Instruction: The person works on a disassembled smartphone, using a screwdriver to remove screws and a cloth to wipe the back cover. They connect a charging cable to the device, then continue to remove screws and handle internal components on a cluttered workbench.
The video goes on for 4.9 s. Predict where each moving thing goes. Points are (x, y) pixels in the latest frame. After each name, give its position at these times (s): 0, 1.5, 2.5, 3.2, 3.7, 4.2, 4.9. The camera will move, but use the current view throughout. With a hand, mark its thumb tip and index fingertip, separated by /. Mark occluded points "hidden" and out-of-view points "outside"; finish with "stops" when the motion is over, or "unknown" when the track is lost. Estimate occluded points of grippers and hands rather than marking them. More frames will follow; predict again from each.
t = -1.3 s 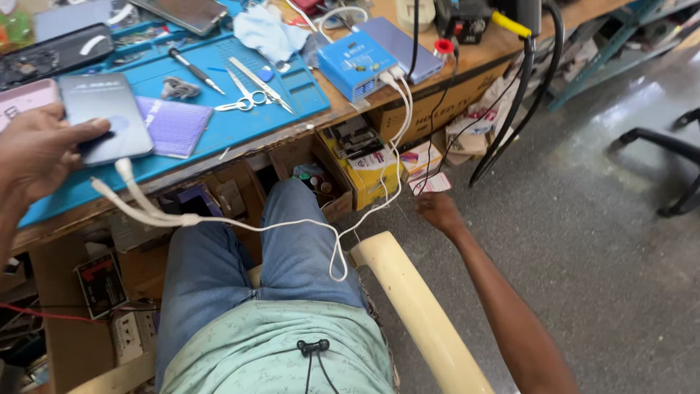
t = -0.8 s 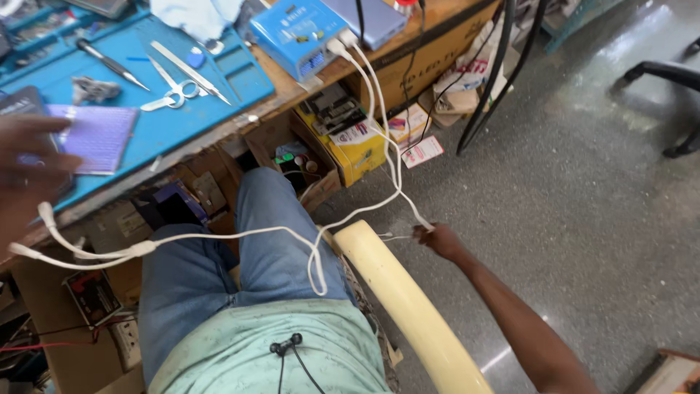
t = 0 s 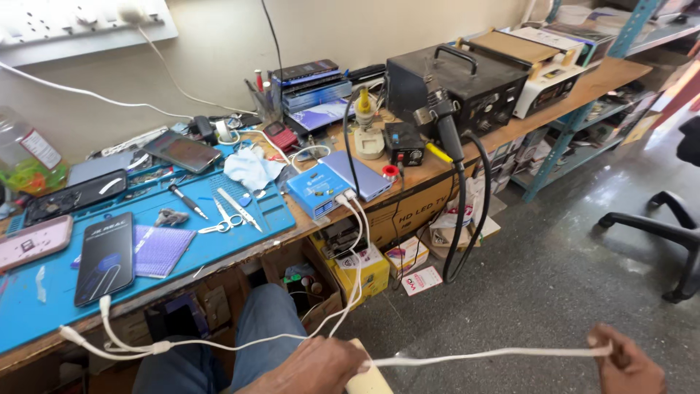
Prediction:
smartphone with open back: (106, 257) (106, 257) (106, 257) (106, 257) (106, 257) (106, 257) (126, 247)
white USB cable: (481, 353) (409, 323) (399, 320) (372, 224) stops
left hand: (355, 372)/(364, 367) (362, 194)/(394, 188) (310, 214)/(343, 174) (56, 240)/(43, 256) (14, 356)/(26, 338) (65, 273)/(100, 259) (119, 280)/(123, 258)
right hand: (598, 347)/(599, 331) (397, 211)/(396, 202) (373, 204)/(375, 190) (317, 230)/(321, 232) (229, 260)/(222, 245) (162, 247)/(171, 223) (177, 281)/(178, 273)

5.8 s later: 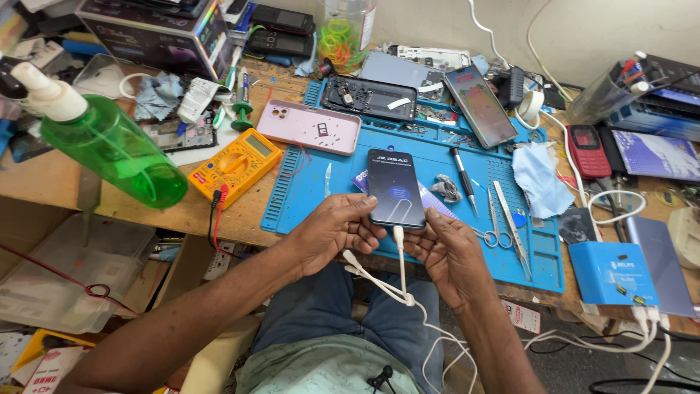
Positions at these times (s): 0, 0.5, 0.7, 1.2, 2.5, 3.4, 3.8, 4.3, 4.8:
smartphone with open back: (395, 189) (398, 173) (399, 168) (401, 167) (393, 221) (385, 221) (387, 225) (413, 192) (416, 192)
left hand: (372, 200)/(382, 215) (380, 217)/(389, 210) (387, 228)/(389, 206) (387, 224)/(390, 199) (376, 187)/(386, 172) (407, 182)/(403, 165) (410, 158)/(409, 158) (383, 236)/(383, 222) (387, 233)/(389, 223)
right hand: (434, 208)/(414, 219) (405, 228)/(405, 206) (403, 228)/(406, 206) (398, 232)/(405, 206) (405, 263)/(406, 246) (399, 264)/(400, 251) (398, 269)/(400, 254) (415, 245)/(417, 225) (421, 240)/(424, 224)

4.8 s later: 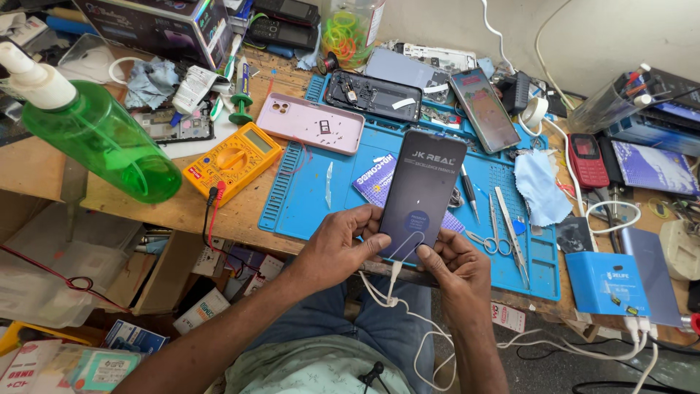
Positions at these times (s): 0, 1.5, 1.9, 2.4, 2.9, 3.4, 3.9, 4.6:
smartphone with open back: (421, 198) (354, 195) (371, 188) (417, 202) (397, 207) (399, 207) (392, 205) (380, 205)
white multi-head charging cable: (429, 322) (405, 318) (469, 330) stops
black precision screwdriver: (469, 192) (469, 192) (469, 192) (469, 192) (469, 192) (469, 176) (498, 125) (366, 114)
flat purple packet: (378, 184) (378, 184) (378, 184) (378, 184) (378, 184) (396, 228) (371, 221) (371, 221)
left hand: (389, 240)/(391, 229) (367, 207)/(351, 176) (360, 205)/(372, 188) (363, 217)/(366, 185) (274, 205)/(272, 165) (366, 245)/(376, 207) (402, 273)/(405, 216) (395, 267)/(399, 212)
right hand: (422, 246)/(424, 229) (415, 309)/(421, 294) (479, 351)/(504, 308) (421, 245)/(446, 199) (409, 247)/(426, 194) (474, 191)/(485, 189) (487, 141)/(504, 124) (354, 128)/(370, 98)

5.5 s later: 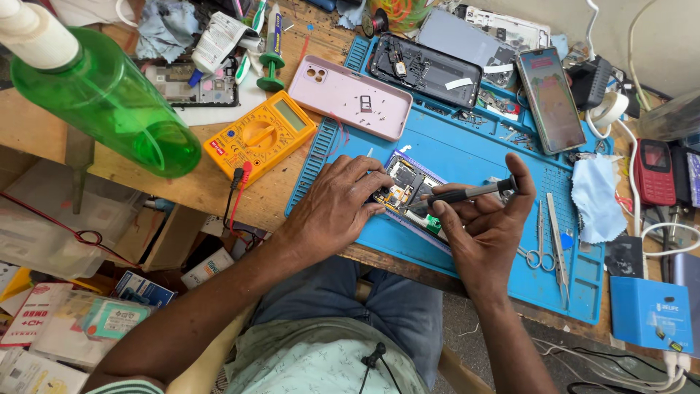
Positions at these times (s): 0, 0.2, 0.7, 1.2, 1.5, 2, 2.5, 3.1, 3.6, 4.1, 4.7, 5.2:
smartphone with open back: (421, 199) (418, 196) (418, 199) (420, 200) (418, 200) (418, 198) (420, 202) (423, 201) (417, 204) (417, 203) (409, 195) (402, 189)
black precision screwdriver: (465, 193) (462, 193) (462, 194) (441, 209) (454, 196) (461, 193) (437, 195) (442, 193) (424, 196) (444, 178) (427, 187) (407, 180)
left hand: (378, 210)/(390, 181) (379, 211)/(389, 181) (380, 214)/(388, 182) (384, 213)/(393, 172) (387, 216)/(397, 170) (386, 214)/(398, 167) (386, 217)/(407, 168) (386, 215)/(404, 149) (389, 213)/(399, 139) (374, 207)/(383, 166) stops
right hand: (440, 204)/(508, 159) (439, 202)/(508, 158) (441, 203)/(504, 161) (421, 219)/(479, 168) (429, 206)/(508, 152) (436, 202)/(514, 158) (417, 201)/(434, 158) (421, 194)/(445, 156) (409, 210)/(411, 167) (428, 184)/(474, 135) (413, 193)/(456, 157) (385, 186)/(412, 148)

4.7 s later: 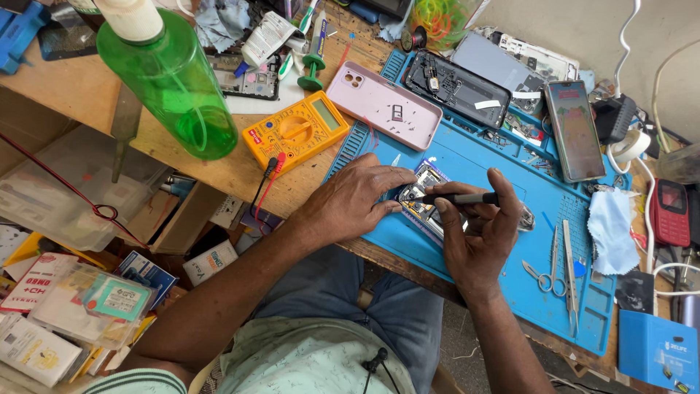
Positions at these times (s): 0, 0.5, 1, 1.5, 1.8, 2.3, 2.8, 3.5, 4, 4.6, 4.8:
smartphone with open back: (434, 206) (429, 199) (430, 200) (431, 219) (433, 206) (451, 217) (444, 216) (443, 211) (443, 214) (448, 205) (450, 212)
black precision screwdriver: (457, 198) (439, 189) (439, 186) (434, 183) (440, 184) (471, 107) (442, 106) (453, 103) (460, 103) (502, 109) (478, 101)
right hand: (441, 204)/(490, 172) (415, 194)/(449, 159) (420, 188)/(445, 146) (413, 198)/(422, 150) (418, 192)/(440, 150) (463, 112)/(510, 65) (435, 111)/(469, 64) (445, 106)/(485, 59) (455, 106)/(494, 64) (491, 114)/(553, 71) (467, 105)/(509, 61)

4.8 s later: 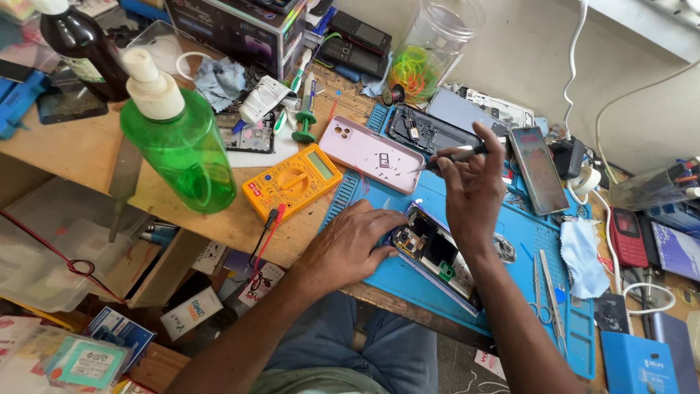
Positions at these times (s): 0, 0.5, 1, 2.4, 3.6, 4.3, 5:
black precision screwdriver: (455, 156) (432, 155) (505, 206) (489, 229) stops
small thin phone component: hidden hidden hidden hidden hidden (457, 201) (434, 230)
left hand: (395, 257)/(403, 221) (395, 260)/(401, 225) (397, 258)/(406, 219) (389, 255)/(402, 229) (379, 231)/(378, 218) (452, 201)/(443, 205) (391, 246)/(402, 234)
right hand: (446, 159)/(478, 124) (426, 159)/(454, 124) (493, 201)/(552, 179) (441, 268)/(425, 244) (437, 210)/(437, 202) (467, 205)/(470, 196) (427, 243)/(427, 229)

